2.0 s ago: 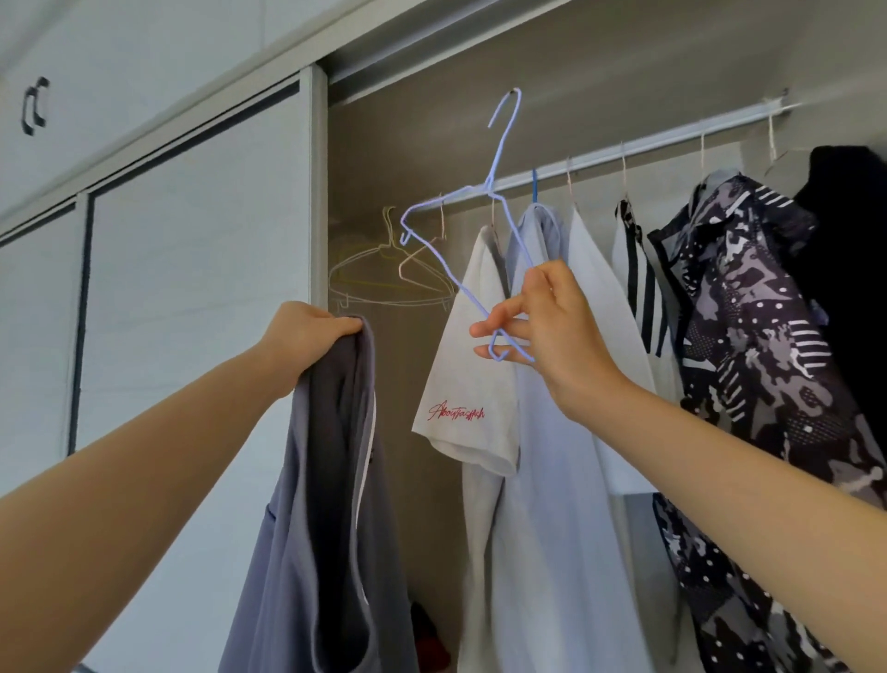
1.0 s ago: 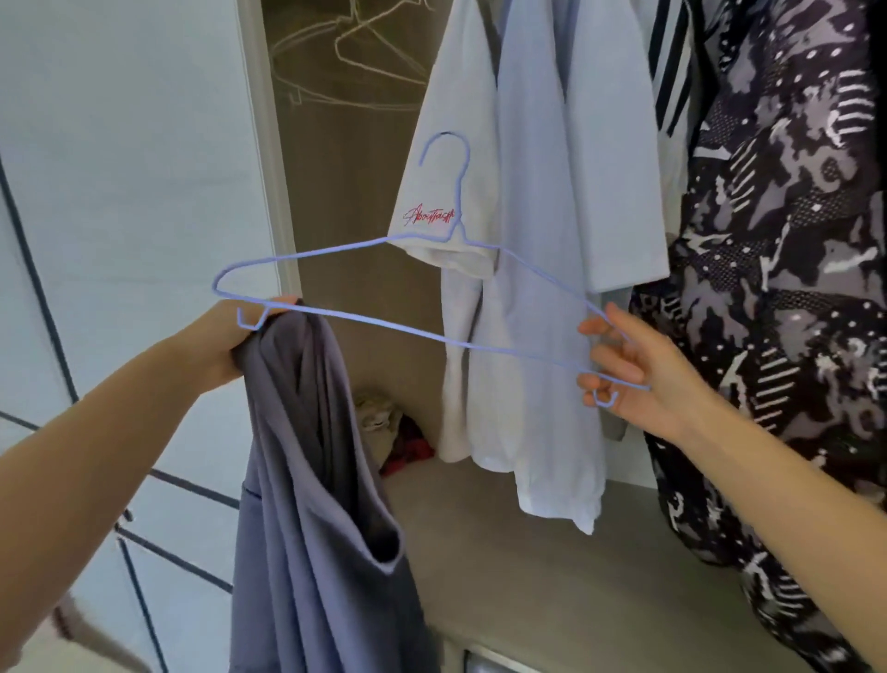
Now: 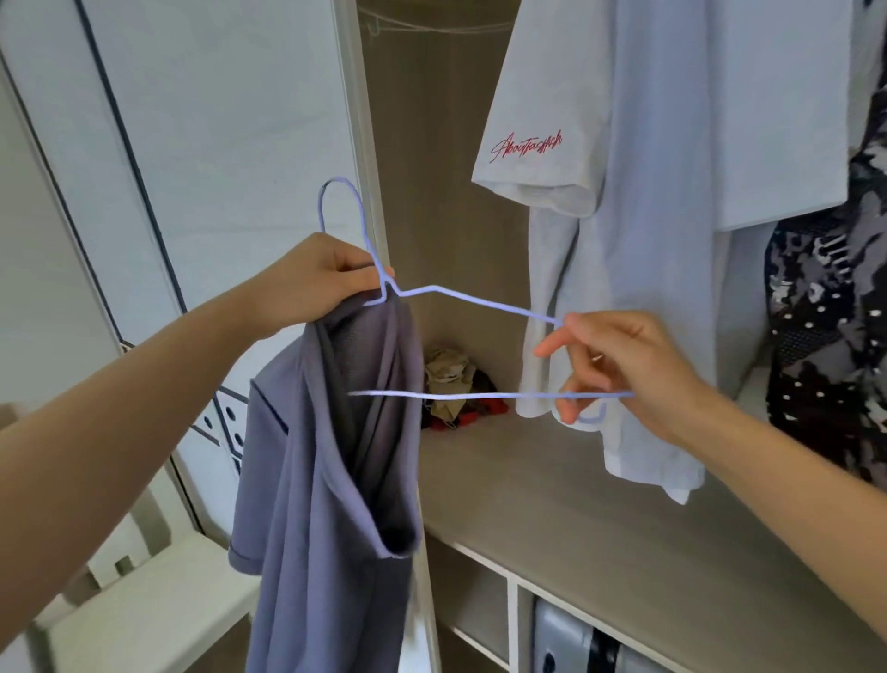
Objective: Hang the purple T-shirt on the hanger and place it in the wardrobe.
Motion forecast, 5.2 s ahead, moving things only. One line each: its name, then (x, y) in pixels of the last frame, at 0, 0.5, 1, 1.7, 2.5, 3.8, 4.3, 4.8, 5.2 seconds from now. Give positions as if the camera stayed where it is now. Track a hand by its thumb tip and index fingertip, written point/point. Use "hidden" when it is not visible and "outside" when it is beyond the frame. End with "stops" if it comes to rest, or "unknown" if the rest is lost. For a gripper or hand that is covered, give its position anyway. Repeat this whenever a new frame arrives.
purple T-shirt: (333, 493) (406, 469) (377, 476) (331, 484) (384, 506) (441, 372) (500, 297) (641, 212) (654, 143)
light blue hanger: (409, 333) (433, 305) (430, 316) (369, 324) (396, 358) (452, 224) (479, 139) outside outside
left hand: (383, 273)/(380, 298) (409, 269)/(409, 283) (414, 264)/(411, 299) (348, 274)/(355, 303) (385, 317)/(363, 345) (320, 228)/(311, 253) (342, 139)/(347, 173) (445, 31)/(442, 80) outside
right hand: (568, 319)/(541, 357) (588, 324)/(558, 367) (517, 405)/(487, 403) (492, 538)/(508, 530) (489, 385)/(489, 408) (585, 247)/(588, 282) unknown

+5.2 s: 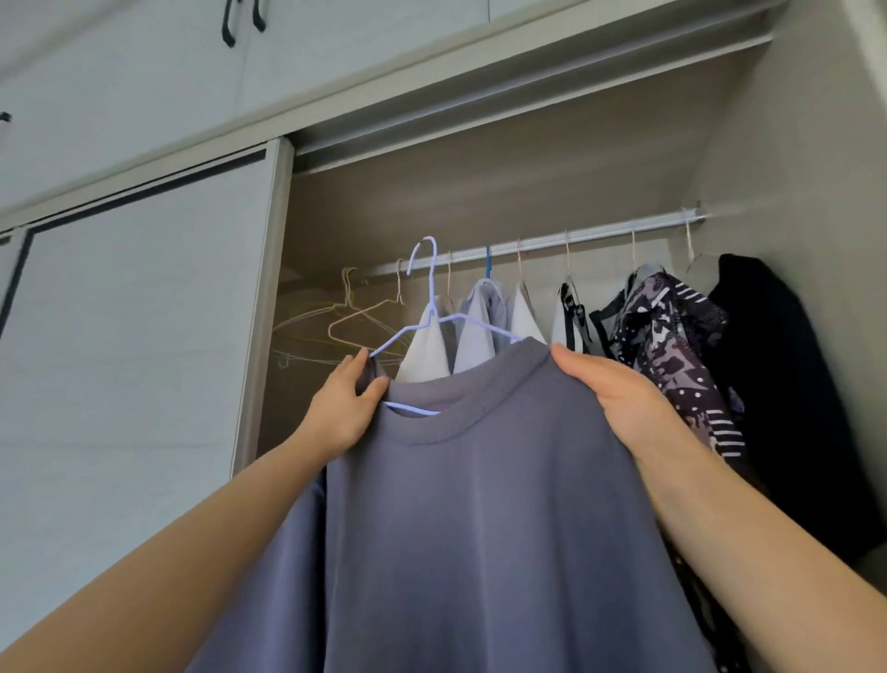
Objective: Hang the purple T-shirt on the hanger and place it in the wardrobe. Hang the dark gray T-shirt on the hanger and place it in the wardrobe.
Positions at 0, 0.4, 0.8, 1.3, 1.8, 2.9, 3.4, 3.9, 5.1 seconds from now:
purple T-shirt: (478, 527) (401, 468) (341, 500) (370, 460) (389, 447) (381, 491) (351, 523) (374, 493) hidden
light blue hanger: (437, 340) (405, 297) (394, 273) (403, 265) (414, 268) (411, 291) (411, 291) hidden hidden
left hand: (383, 375)/(367, 347) (386, 346)/(397, 324) (367, 410)/(357, 331) (344, 385)/(344, 366) (360, 379)/(361, 369) (362, 450)/(360, 452) (325, 485)/(319, 474) (240, 623)/(231, 586) unknown
right hand: (543, 354)/(528, 365) (418, 312)/(411, 325) (351, 290)/(357, 293) (367, 288)/(384, 278) (377, 289)/(392, 283) (370, 371)/(379, 346) (375, 442)/(381, 406) (300, 615)/(307, 554) unknown

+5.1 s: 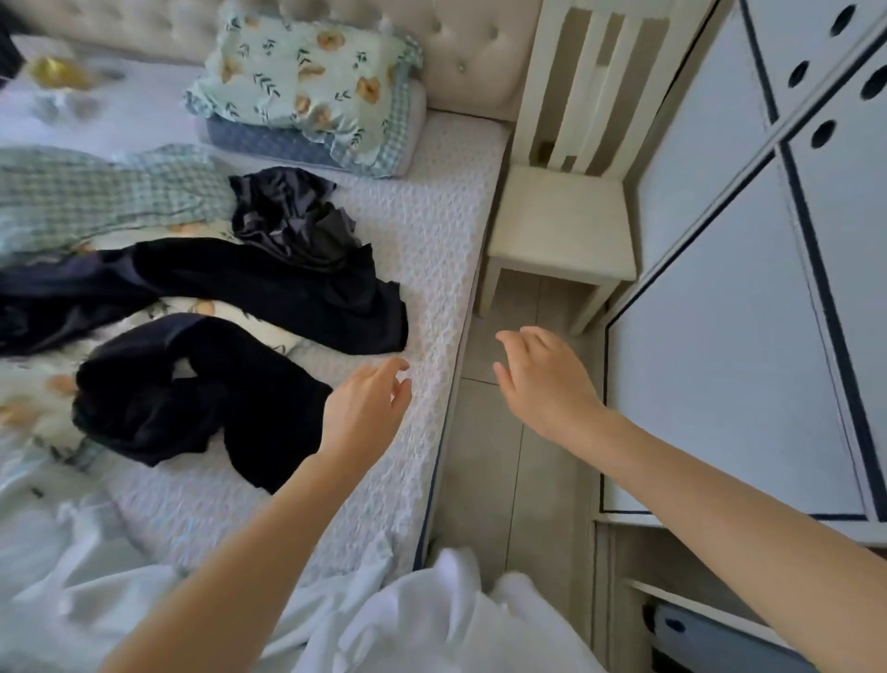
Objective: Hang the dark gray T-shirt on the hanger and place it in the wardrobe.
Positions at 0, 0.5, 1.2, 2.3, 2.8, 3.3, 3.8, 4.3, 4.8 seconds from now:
dark gray T-shirt: (291, 215) (291, 215) (291, 215) (291, 215) (302, 217) (311, 218) (341, 225) (351, 232) (362, 228)
left hand: (407, 373)/(404, 359) (363, 341)/(358, 336) (324, 261)/(319, 266) (295, 251)/(295, 243) (310, 265)/(311, 254) (329, 251)/(327, 255) (359, 265)/(365, 262) (360, 245)/(372, 260) (360, 221)/(357, 223)
right hand: (502, 367)/(510, 342) (444, 304)/(440, 293) (386, 220)/(387, 221) (322, 246)/(303, 222) (333, 245)/(335, 248) (358, 256)/(358, 259) (353, 217)/(358, 226) (357, 204)/(341, 204) (405, 227)/(387, 224)

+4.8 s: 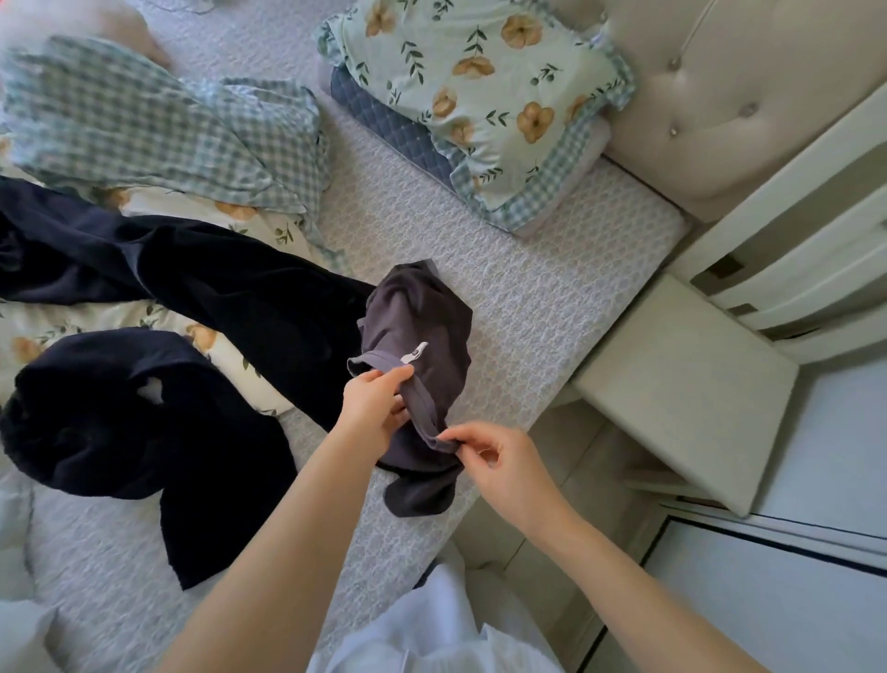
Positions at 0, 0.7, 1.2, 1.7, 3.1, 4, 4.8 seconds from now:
dark gray T-shirt: (416, 375) (541, 414) outside outside hidden hidden hidden
left hand: (415, 371)/(411, 371) (667, 426)/(660, 420) outside outside unknown
right hand: (463, 447)/(436, 441) (654, 498)/(651, 473) outside outside unknown

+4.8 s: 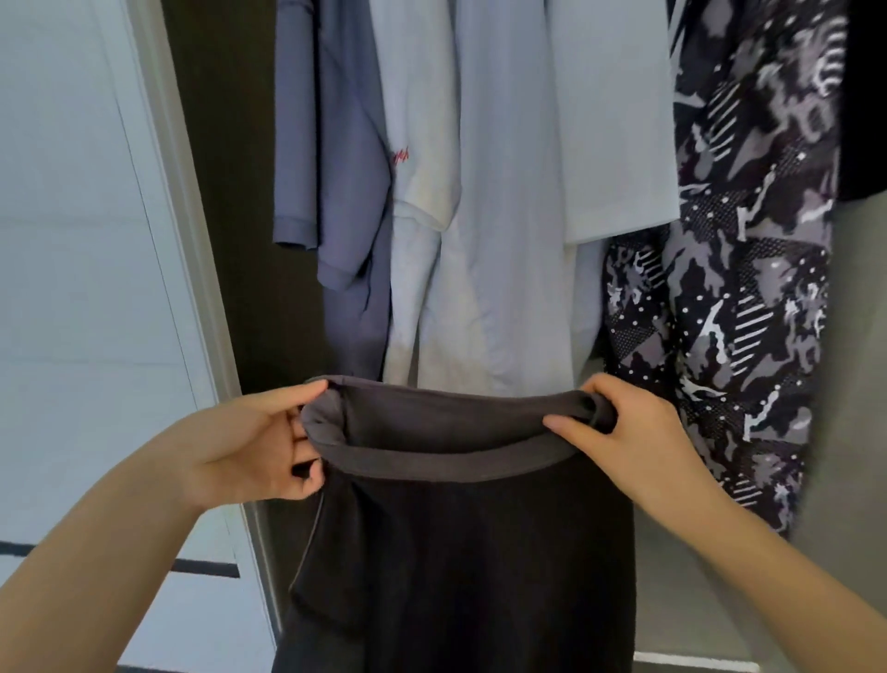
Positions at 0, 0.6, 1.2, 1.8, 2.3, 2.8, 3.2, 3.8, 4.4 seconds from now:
dark gray T-shirt: (464, 541) (451, 368) (352, 245) (270, 149) (263, 127) (272, 118) (269, 125) (299, 170) (312, 231)
left hand: (349, 392)/(344, 400) (343, 176)/(347, 190) outside outside outside outside outside outside outside
right hand: (545, 417)/(581, 424) (535, 258)/(554, 267) (440, 159)/(454, 154) outside outside outside outside outside (685, 3)/outside

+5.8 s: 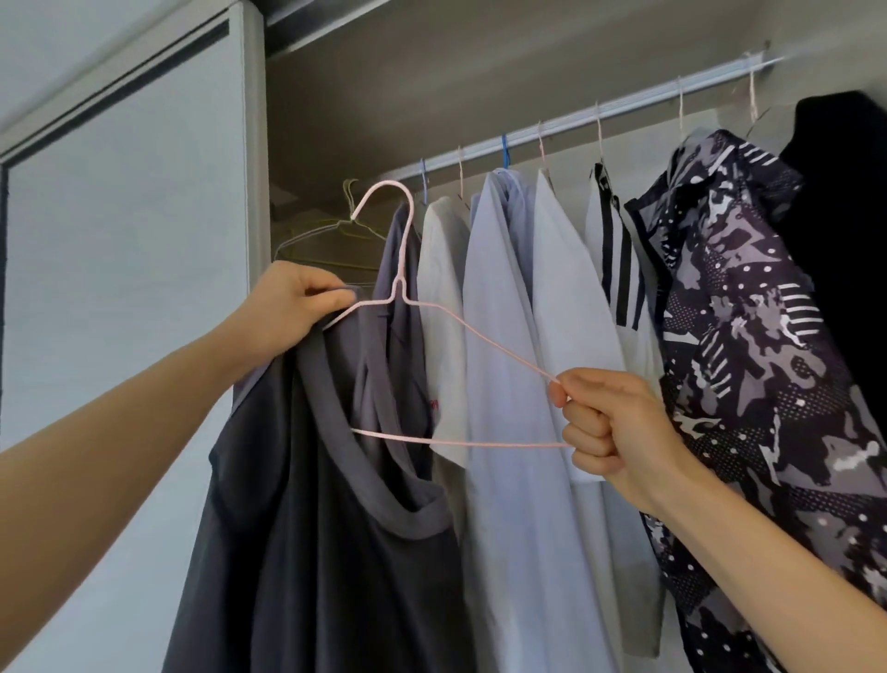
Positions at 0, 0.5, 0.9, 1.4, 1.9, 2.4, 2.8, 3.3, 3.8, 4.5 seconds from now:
dark gray T-shirt: (319, 520) (318, 477) (301, 474) (242, 480) (226, 485) (306, 481) (348, 467) (368, 456) (380, 435) (376, 441)
pink hanger: (409, 361) (417, 317) (398, 325) (360, 325) (318, 327) (307, 315) (341, 305) (366, 280) (379, 246) (347, 250)
left hand: (354, 290)/(365, 308) (386, 255)/(416, 257) (383, 235)/(370, 283) (348, 233)/(330, 281) (300, 241)/(289, 285) (297, 256)/(283, 300) (343, 260)/(323, 308) (320, 276)/(305, 302) (258, 261)/(229, 301) (261, 269)/(235, 305)
right hand: (562, 379)/(564, 403) (585, 343)/(577, 370) (548, 369)/(522, 363) (402, 443)/(375, 427) (392, 539)/(421, 512) (448, 376)/(461, 392) (436, 322)/(440, 333) (456, 287)/(454, 296) (508, 286)/(500, 306) (515, 300)/(504, 316)

